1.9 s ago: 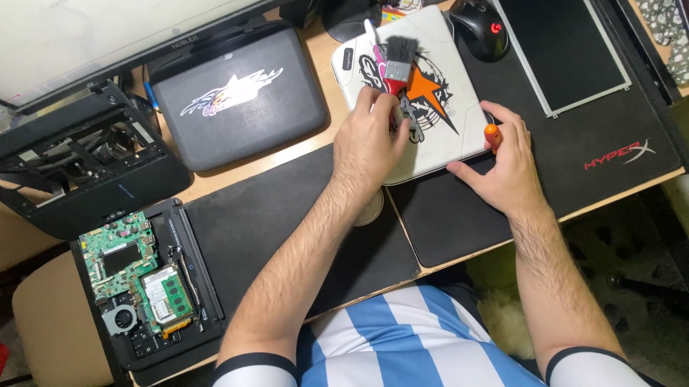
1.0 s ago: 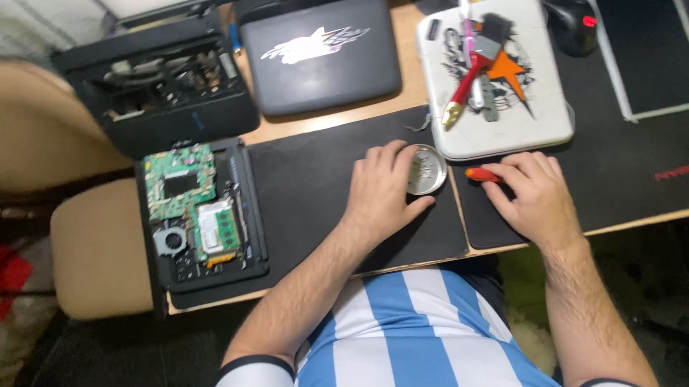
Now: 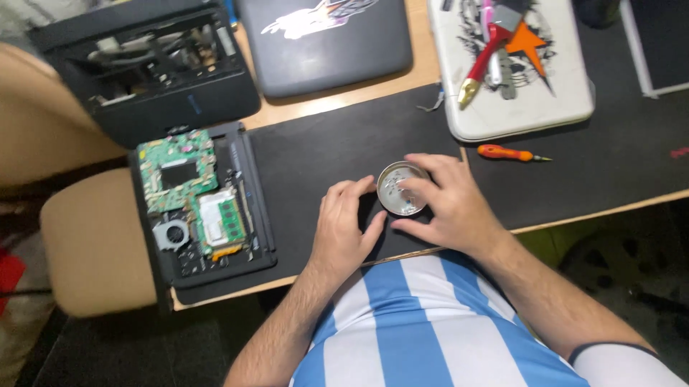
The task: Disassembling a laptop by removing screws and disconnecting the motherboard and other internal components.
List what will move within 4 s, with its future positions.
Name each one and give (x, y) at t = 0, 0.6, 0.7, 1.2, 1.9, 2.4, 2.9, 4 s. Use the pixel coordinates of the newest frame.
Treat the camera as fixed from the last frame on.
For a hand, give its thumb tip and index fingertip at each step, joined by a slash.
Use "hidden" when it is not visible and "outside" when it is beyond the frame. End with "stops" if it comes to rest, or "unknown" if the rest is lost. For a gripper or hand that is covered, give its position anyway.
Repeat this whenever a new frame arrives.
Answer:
orange screwdriver: (514, 155) (506, 152) (513, 152) (557, 142) stops
round metal lid with screws: (402, 188) (455, 191) (460, 189) (501, 169) (506, 166) stops
small gray cable: (431, 106) (431, 106) (431, 106) (431, 106) (432, 106) hidden hidden (432, 80)
left hand: (380, 213)/(371, 177) (435, 213)/(438, 194) (438, 212)/(436, 198) (477, 191)/(475, 177) (419, 113)/(413, 112) (435, 108)/(428, 90) (434, 86)/(428, 89) (409, 81)/(428, 64)
right hand: (393, 217)/(400, 184) (502, 169)/(505, 154) (512, 162)/(518, 148) (561, 144)/(563, 138) (564, 144)/(578, 129) stops

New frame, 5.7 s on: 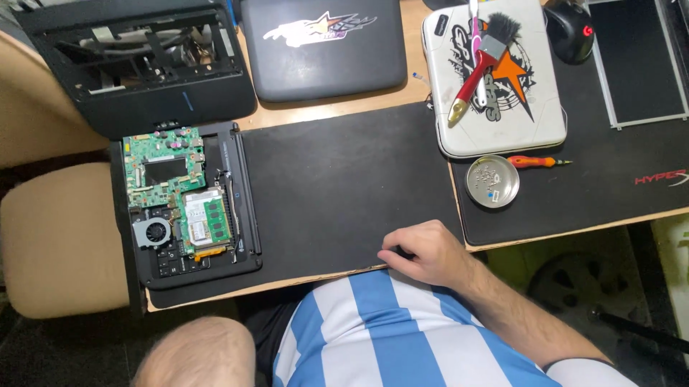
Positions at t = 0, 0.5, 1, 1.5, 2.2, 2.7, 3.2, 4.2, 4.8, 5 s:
closed dark gray laptop with sticker: (323, 40) (323, 40) (323, 40) (323, 38) (334, 47) (339, 59) (338, 81) (355, 201) stops
right hand: (383, 248)/(383, 248) (384, 244)/(382, 243) (369, 225)/(367, 204) (318, 53)/(322, 3) (296, 41)/outside (301, 51)/(328, 5) (302, 64)/(326, 19) (307, 178)/(332, 142) stops

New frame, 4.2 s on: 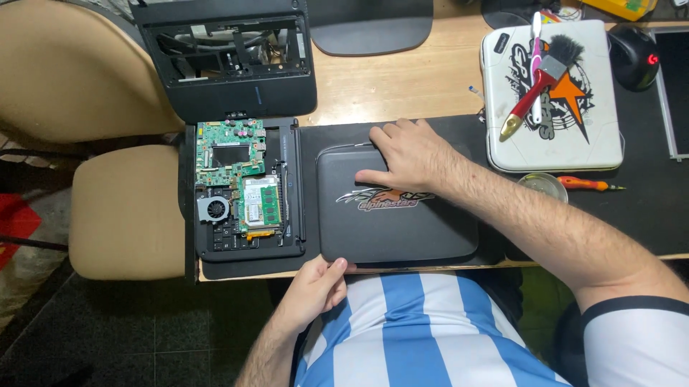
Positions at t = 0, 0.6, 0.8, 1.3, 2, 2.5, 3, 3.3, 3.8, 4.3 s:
left hand: (344, 258)/(348, 293) (345, 265)/(345, 288) (345, 266)/(345, 288) (341, 263)/(345, 288) (375, 272)/(376, 213) (395, 262)/(389, 207) (395, 251)/(389, 206) (396, 249)/(389, 207) (394, 250)/(388, 208) (391, 252)/(384, 211)
right hand: (355, 175)/(381, 145) (359, 178)/(381, 145) (358, 178)/(381, 145) (357, 175)/(381, 143) (416, 241)/(422, 225) (544, 272)/(546, 276) (556, 246)/(562, 225) (552, 246)/(567, 225) (564, 260)/(594, 244) outside

